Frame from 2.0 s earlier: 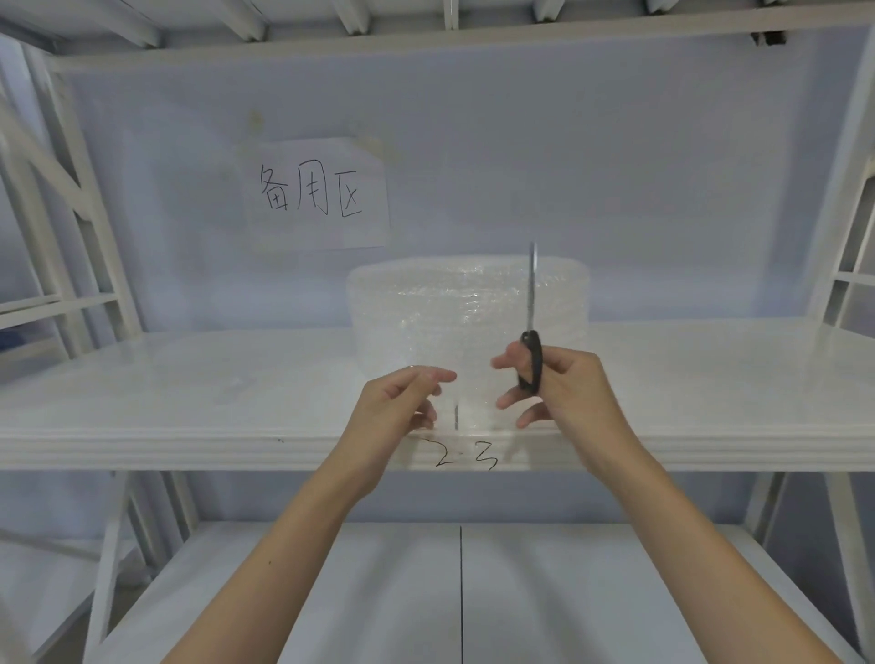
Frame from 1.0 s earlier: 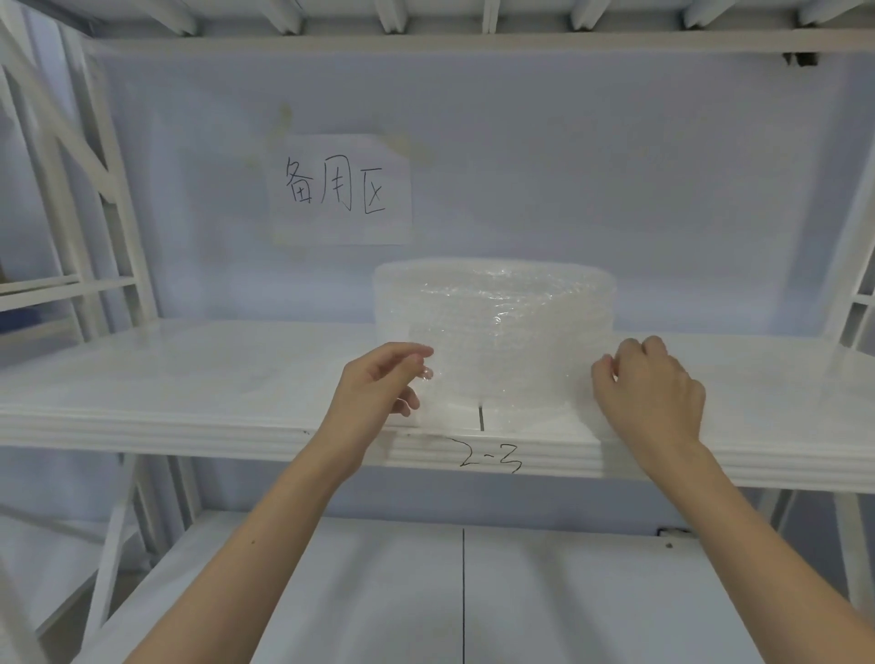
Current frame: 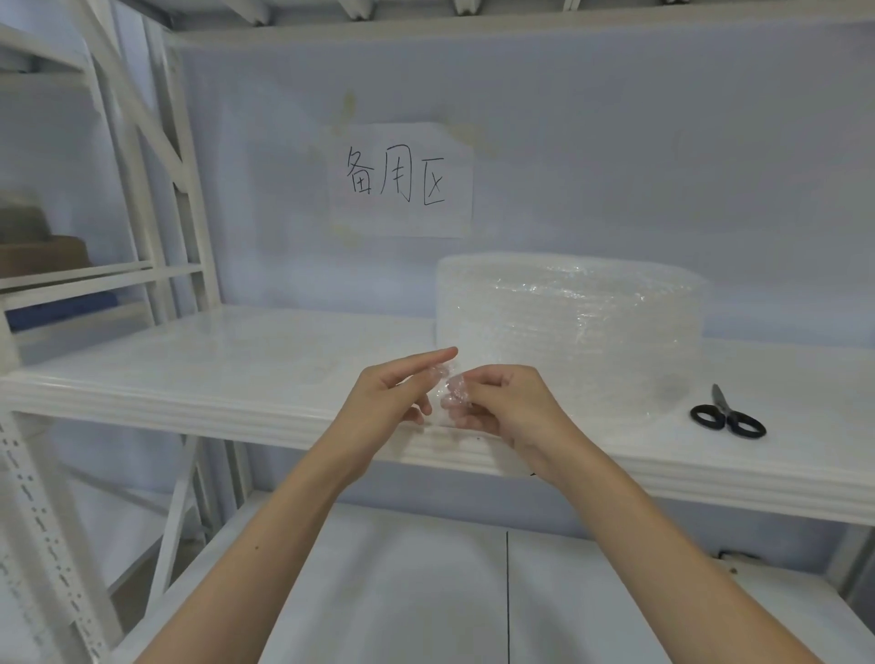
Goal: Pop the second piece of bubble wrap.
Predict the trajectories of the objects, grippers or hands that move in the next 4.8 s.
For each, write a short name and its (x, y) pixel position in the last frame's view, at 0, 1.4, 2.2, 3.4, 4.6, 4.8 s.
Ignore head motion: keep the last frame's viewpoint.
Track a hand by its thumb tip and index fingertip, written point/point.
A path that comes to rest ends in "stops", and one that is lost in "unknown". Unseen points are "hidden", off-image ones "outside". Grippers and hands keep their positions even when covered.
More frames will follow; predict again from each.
small piece of bubble wrap: (448, 394) (446, 404) (449, 409) (387, 379) (355, 378) (355, 378)
left hand: (440, 370)/(459, 349) (432, 380)/(456, 356) (433, 383)/(455, 362) (374, 370)/(380, 376) (299, 373)/(317, 365) (347, 372)/(366, 364)
right hand: (454, 388)/(447, 392) (446, 386)/(442, 390) (448, 374)/(440, 394) (391, 348)/(392, 348) (369, 341)/(378, 364) (411, 368)/(410, 388)

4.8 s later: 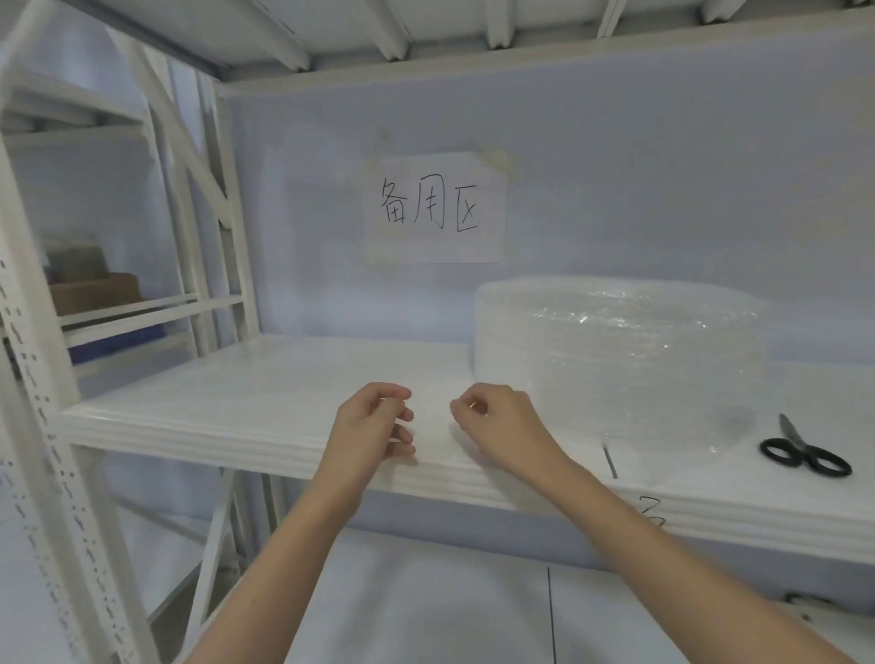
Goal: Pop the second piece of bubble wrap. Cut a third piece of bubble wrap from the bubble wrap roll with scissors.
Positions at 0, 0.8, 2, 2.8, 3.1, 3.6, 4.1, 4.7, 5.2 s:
black-handled scissors: (803, 450) (793, 445) (778, 555) (715, 508) (724, 513) (709, 513) (726, 526) (701, 506) (699, 510)
left hand: (392, 406)/(411, 398) (675, 434)/(666, 420) (667, 453)/(671, 461) (666, 447)/(669, 458) (666, 452)/(667, 460) (669, 451)/(666, 465) (666, 455)/(667, 466) (673, 467)/(664, 474) (654, 434)/(665, 460)
right hand: (457, 401)/(456, 421) (796, 440)/(843, 470) (771, 584)/(778, 616) (744, 510)/(720, 566) (754, 521)/(734, 571) (719, 523)/(739, 571) (768, 544)/(744, 589) (709, 510)/(729, 563) (706, 520)/(728, 568)

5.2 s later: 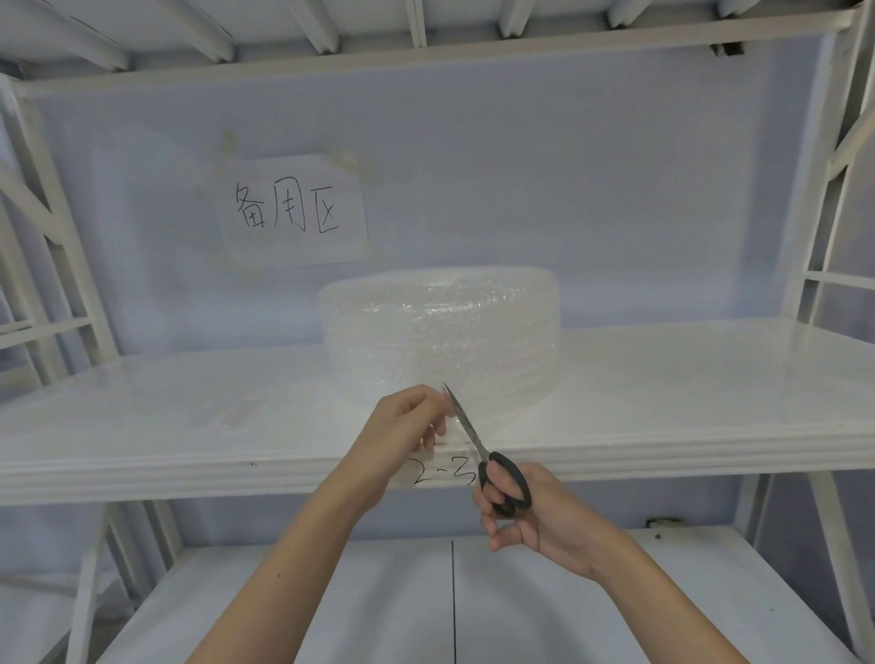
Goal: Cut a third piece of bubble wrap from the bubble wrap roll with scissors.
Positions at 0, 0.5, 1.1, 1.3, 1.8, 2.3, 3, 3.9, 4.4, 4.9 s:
black-handled scissors: (488, 459) (483, 447) (480, 445) (482, 447) (473, 433) (474, 433) (470, 424) (477, 428) (471, 408) (473, 394)
left hand: (449, 400)/(456, 421) (444, 403)/(453, 424) (449, 396)/(454, 421) (447, 397)/(449, 423) (451, 399)/(452, 428) (442, 378)/(444, 406) (445, 387)/(449, 412) (437, 368)/(443, 398) (446, 373)/(452, 403) (455, 387)/(455, 419)
right hand: (479, 465)/(499, 501) (478, 450)/(491, 496) (475, 450)/(488, 489) (478, 448)/(490, 493) (463, 429)/(480, 478) (466, 437)/(481, 478) (463, 424)/(476, 474) (471, 430)/(482, 481) (463, 412)/(476, 461) (467, 391)/(476, 445)

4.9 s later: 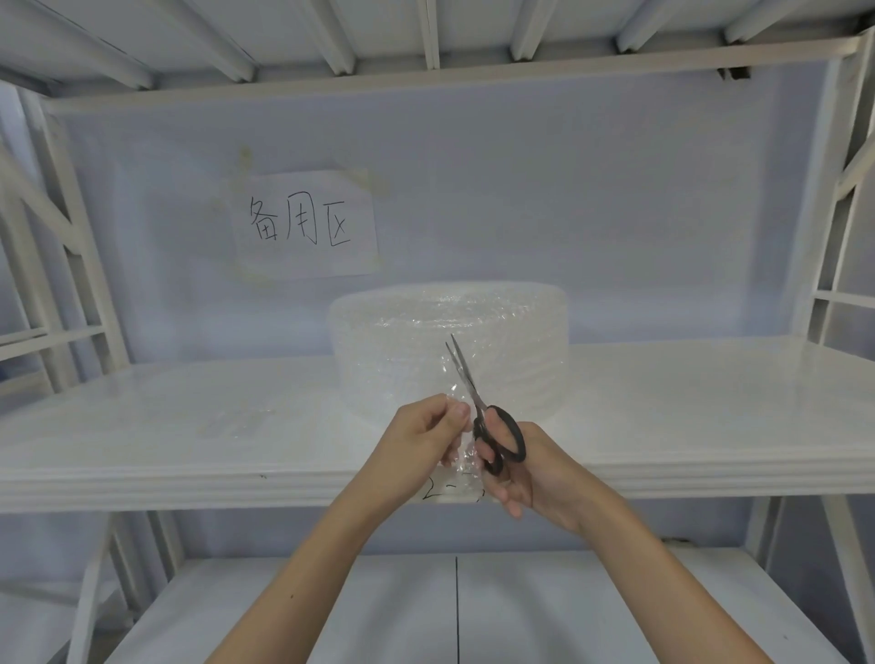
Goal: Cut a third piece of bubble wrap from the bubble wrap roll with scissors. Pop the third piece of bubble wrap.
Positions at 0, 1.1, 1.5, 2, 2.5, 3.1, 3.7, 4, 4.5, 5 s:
black-handled scissors: (484, 411) (577, 340) (584, 403) (588, 409) stops
small piece of bubble wrap: (458, 435) (406, 413) (408, 412) (374, 409) (346, 427) (338, 426) (342, 426) (340, 430) (327, 430) (293, 414)
left hand: (465, 402)/(466, 435) (405, 393)/(419, 413) (407, 396)/(424, 396) (366, 394)/(367, 392) (333, 399)/(344, 384) (325, 396)/(339, 391) (331, 402)/(338, 385) (332, 402)/(338, 386) (317, 415)/(325, 386) (284, 415)/(292, 426)
right hand: (478, 408)/(487, 462) (550, 355)/(543, 377) (596, 401)/(604, 418) (392, 392)/(389, 401) (354, 410)/(344, 426) (345, 418)/(337, 429) (351, 414)/(341, 420) (349, 412)/(339, 420) (324, 399)/(328, 414) (291, 384)/(290, 397)

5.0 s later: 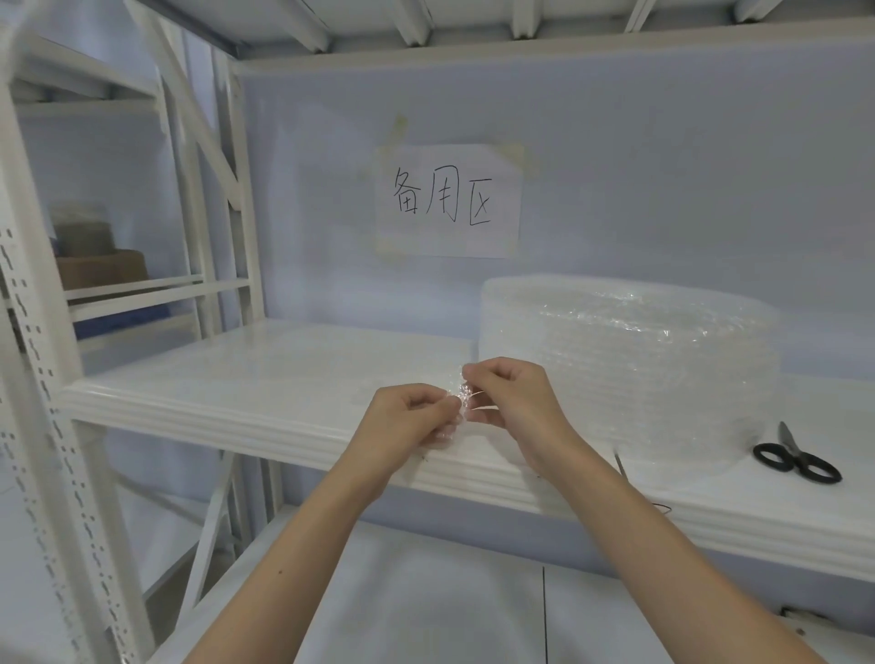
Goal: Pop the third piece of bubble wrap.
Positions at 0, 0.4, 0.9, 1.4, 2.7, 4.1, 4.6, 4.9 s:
small piece of bubble wrap: (463, 401) (446, 394) (434, 389) (434, 391) (395, 394) stops
left hand: (455, 401)/(461, 413) (438, 398)/(444, 408) (426, 400)/(432, 406) (425, 399)/(431, 406) (330, 377)/(336, 369) (326, 377)/(340, 370) (357, 393)/(360, 372) (358, 399)/(365, 387)
right hand: (464, 369)/(462, 382) (449, 362)/(446, 374) (439, 362)/(438, 375) (442, 363)/(444, 377) (418, 386)/(432, 375) (402, 412)/(419, 385) (405, 407)/(417, 380) (408, 412)/(411, 383)

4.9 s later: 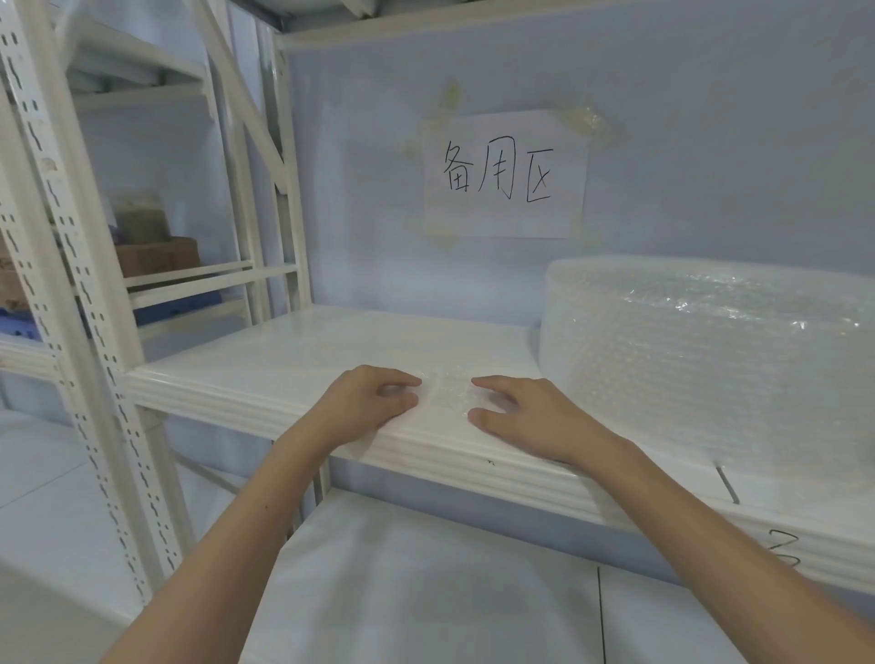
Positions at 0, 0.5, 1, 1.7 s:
left hand: (414, 393)/(420, 380) (414, 391)/(420, 381) (404, 383)/(410, 375) (403, 379)/(410, 375)
right hand: (470, 409)/(470, 376) (470, 407)/(470, 378) (483, 389)/(485, 387) (482, 399)/(487, 425)

